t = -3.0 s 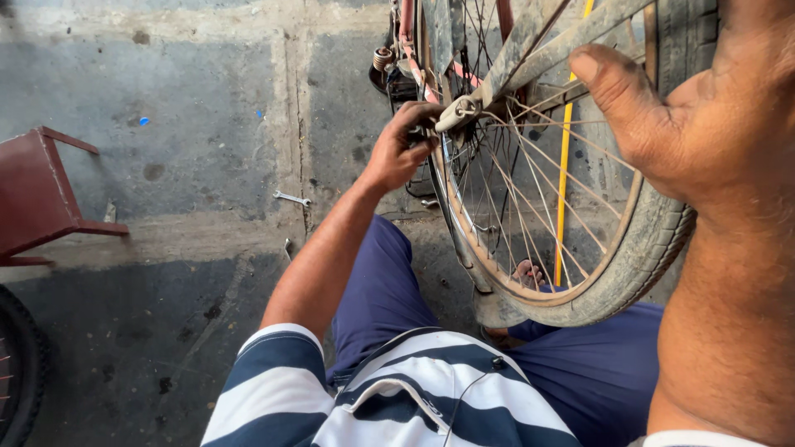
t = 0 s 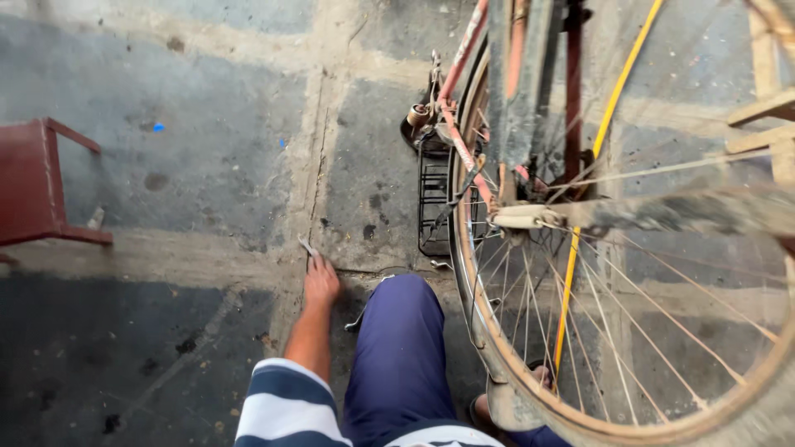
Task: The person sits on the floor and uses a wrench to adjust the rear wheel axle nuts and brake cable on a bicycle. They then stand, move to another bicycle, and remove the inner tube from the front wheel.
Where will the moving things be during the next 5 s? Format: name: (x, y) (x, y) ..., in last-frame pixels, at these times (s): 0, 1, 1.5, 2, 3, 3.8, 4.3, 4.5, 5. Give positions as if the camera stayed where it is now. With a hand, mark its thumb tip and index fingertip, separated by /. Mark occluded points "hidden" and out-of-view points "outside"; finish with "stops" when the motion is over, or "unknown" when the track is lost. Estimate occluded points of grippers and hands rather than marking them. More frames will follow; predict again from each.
small silver wrench: (308, 247) hidden hidden hidden (271, 446) (540, 437) hidden hidden hidden
old pink bicycle with wire basket: (522, 161) (545, 215) (435, 205) (440, 170) (502, 12) stops
left hand: (335, 254)/(325, 240) (572, 181)/(574, 165) (482, 145)/(478, 134) (492, 145)/(481, 130) outside/(284, 445) unknown
right hand: (678, 275)/(769, 224) (750, 365)/outside unknown

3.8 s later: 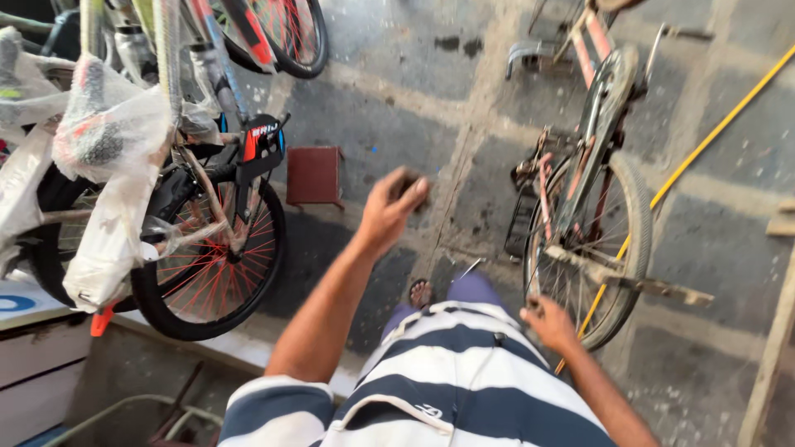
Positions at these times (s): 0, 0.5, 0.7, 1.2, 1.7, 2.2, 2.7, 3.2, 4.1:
left hand: (425, 191)/(424, 197) (342, 265)/(324, 263) (323, 191)/(309, 192) (332, 71)/(323, 72) outside outside outside outside outside
right hand: (515, 307)/(525, 291) (476, 176)/(481, 171) (490, 9)/outside (453, 39)/(463, 38) (475, 54)/(479, 70) outside outside outside outside

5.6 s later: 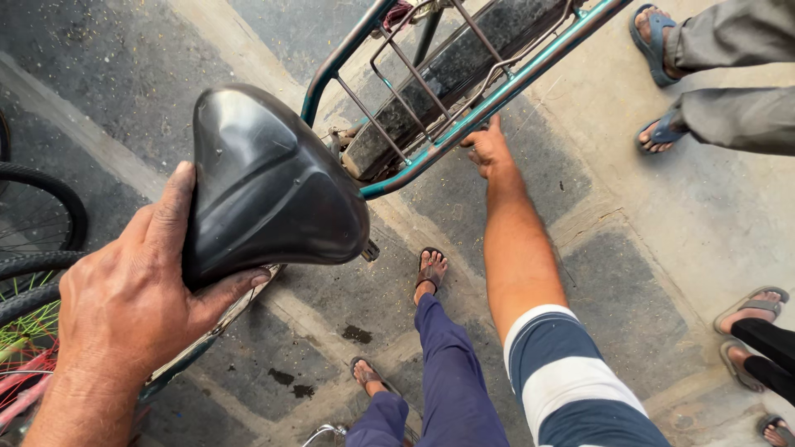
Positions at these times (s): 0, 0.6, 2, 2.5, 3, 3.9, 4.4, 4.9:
teal bicycle with black saddle and mudguards: (311, 223) (321, 218) (329, 219) stops
left hand: (267, 279)/(180, 168) (274, 295)/(194, 187) outside/(400, 422) outside outside outside outside outside
right hand: (464, 136)/(493, 103) (466, 141)/(490, 107) (504, 446)/(515, 431) outside/(392, 427) (566, 415)/(563, 389) (531, 441)/(524, 414) outside/(570, 438) outside/(528, 426)

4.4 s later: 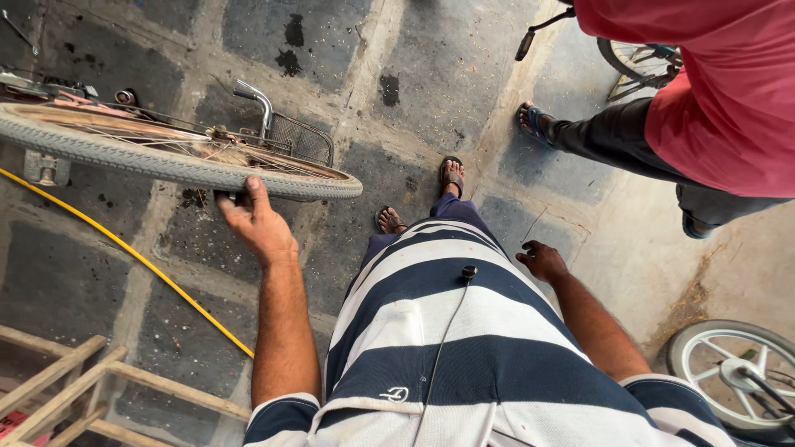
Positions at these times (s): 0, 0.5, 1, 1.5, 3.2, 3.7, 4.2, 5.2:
small silver wrench: hidden hidden hidden hidden hidden (541, 181) (562, 134) hidden
old pink bicycle with wire basket: (124, 124) (123, 130) (135, 126) (317, 160) stops
left hand: (251, 181)/(230, 175) (241, 192)/(211, 189) (278, 150)/(210, 158) (434, 52)/(403, 19) unknown
right hand: (514, 253)/(522, 244) (508, 218)/(515, 208) (532, 205)/(539, 198) (552, 196)/(555, 190) (526, 184)/(530, 181) (534, 180)/(536, 178) (551, 137)/(552, 131) (464, 27)/(458, 35)

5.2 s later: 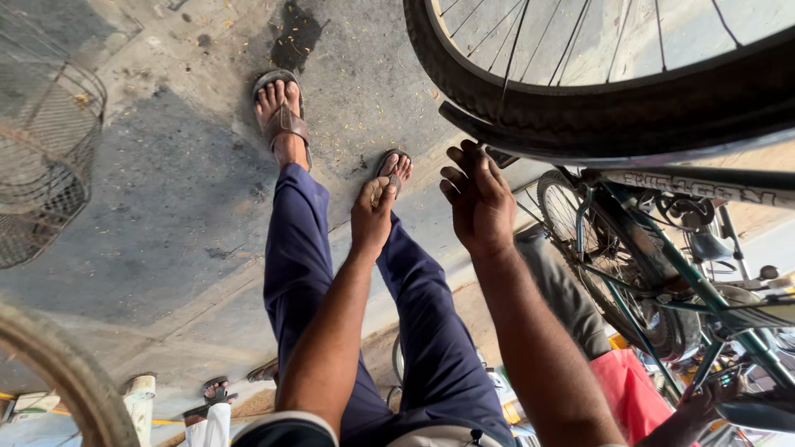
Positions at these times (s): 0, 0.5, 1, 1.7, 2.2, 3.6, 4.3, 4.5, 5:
teal bicycle with black saddle and mudguards: (671, 217) (671, 217) (650, 239) (642, 253) (639, 258) (634, 229) (642, 229) stops
left hand: (392, 183)/(389, 179) (392, 170)/(394, 168) (487, 189)/(484, 154) (495, 204)/(481, 185) (492, 206)/(480, 186) (490, 179)/(473, 182) stops
right hand: (486, 159)/(466, 145) (480, 161)/(479, 160) (479, 201)/(476, 188) (476, 209)/(477, 199) (471, 211)/(475, 203) (484, 200)/(473, 180) (483, 201)/(472, 184) stops

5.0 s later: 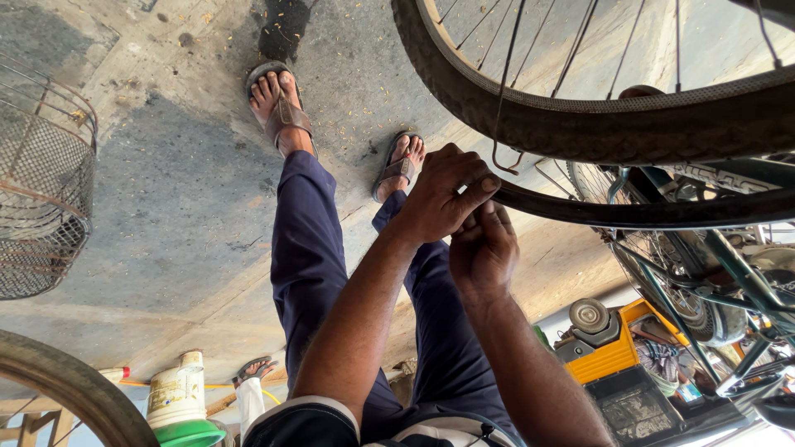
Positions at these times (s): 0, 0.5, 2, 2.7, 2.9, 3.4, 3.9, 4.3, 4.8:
teal bicycle with black saddle and mudguards: (683, 223) (684, 223) (686, 223) (682, 222) (686, 222) (696, 229) (703, 227) (696, 222) (686, 213)
left hand: (498, 186)/(484, 190) (498, 188)/(488, 191) (507, 218)/(496, 192) (509, 218)/(500, 191) (508, 219)/(500, 191) (502, 224)/(505, 192) (507, 220)/(507, 190) (474, 158)/(474, 141) (469, 160)/(460, 157)
right hand: (495, 203)/(480, 192) (497, 206)/(484, 195) (506, 208)/(493, 193) (497, 210)/(498, 189) (495, 216)/(495, 192) (499, 209)/(510, 180) (500, 215)/(514, 181) (497, 193)/(513, 175) (505, 185)/(515, 158)

